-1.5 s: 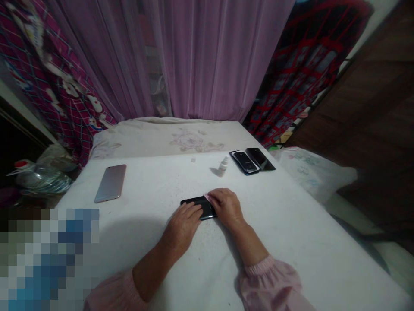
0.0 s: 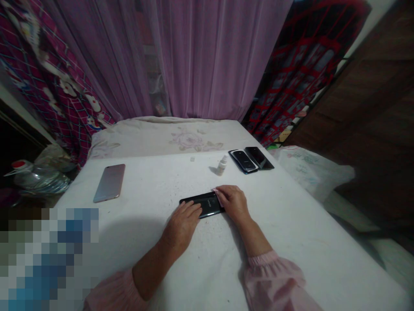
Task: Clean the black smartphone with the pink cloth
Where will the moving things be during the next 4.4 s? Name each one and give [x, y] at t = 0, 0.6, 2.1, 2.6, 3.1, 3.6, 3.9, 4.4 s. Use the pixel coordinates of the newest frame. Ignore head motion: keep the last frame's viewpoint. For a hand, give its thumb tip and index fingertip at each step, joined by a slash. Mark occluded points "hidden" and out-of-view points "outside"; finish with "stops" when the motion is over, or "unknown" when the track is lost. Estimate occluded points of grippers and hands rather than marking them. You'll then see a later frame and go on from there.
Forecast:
small pink cloth: [217, 192] [216, 191] [208, 194] [203, 196] [209, 193] [217, 191] [202, 198] [212, 194]
right hand: [216, 191]/[214, 191] [218, 192]/[213, 191] [209, 195]/[206, 194] [206, 198]/[202, 196] [210, 194]/[208, 193] [218, 190]/[215, 192] [204, 199]/[200, 197] [213, 193]/[210, 193]

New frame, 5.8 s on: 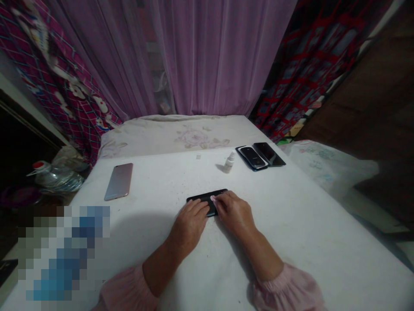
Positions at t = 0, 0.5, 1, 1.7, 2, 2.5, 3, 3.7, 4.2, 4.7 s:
small pink cloth: [213, 199] [221, 196] [224, 196] [226, 196] [212, 203] [212, 203] [226, 207] [220, 196] [225, 195] [219, 194]
right hand: [216, 198]/[215, 200] [223, 197]/[222, 198] [226, 196]/[226, 197] [228, 197]/[228, 200] [216, 203]/[215, 206] [215, 204]/[215, 208] [228, 198]/[228, 201] [223, 198]/[221, 198] [227, 195]/[225, 194] [222, 196]/[219, 193]

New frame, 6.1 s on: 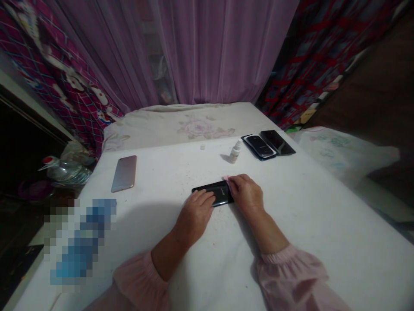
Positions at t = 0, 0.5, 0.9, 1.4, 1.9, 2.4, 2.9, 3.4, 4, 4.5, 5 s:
small pink cloth: [226, 180] [217, 183] [222, 179] [222, 176] [213, 179] [207, 182] [225, 178] [220, 180] [215, 182] [209, 185] [217, 183]
right hand: [229, 180]/[227, 180] [221, 184]/[217, 184] [225, 179]/[222, 180] [226, 177]/[222, 178] [219, 182]/[212, 180] [213, 187]/[207, 184] [230, 180]/[224, 179] [227, 183]/[221, 182] [223, 186]/[216, 185] [215, 189]/[208, 189] [224, 187]/[218, 188]

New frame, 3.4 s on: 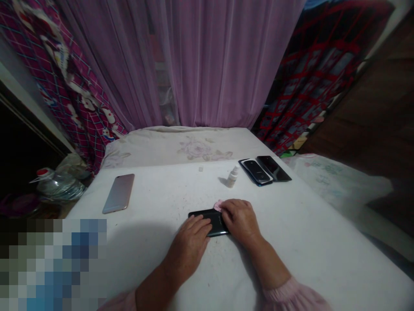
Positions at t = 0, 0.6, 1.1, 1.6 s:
small pink cloth: [218, 206] [213, 208] [206, 211] [214, 210]
right hand: [225, 210]/[219, 208] [221, 213]/[214, 212] [213, 217]/[206, 216] [222, 215]/[216, 215]

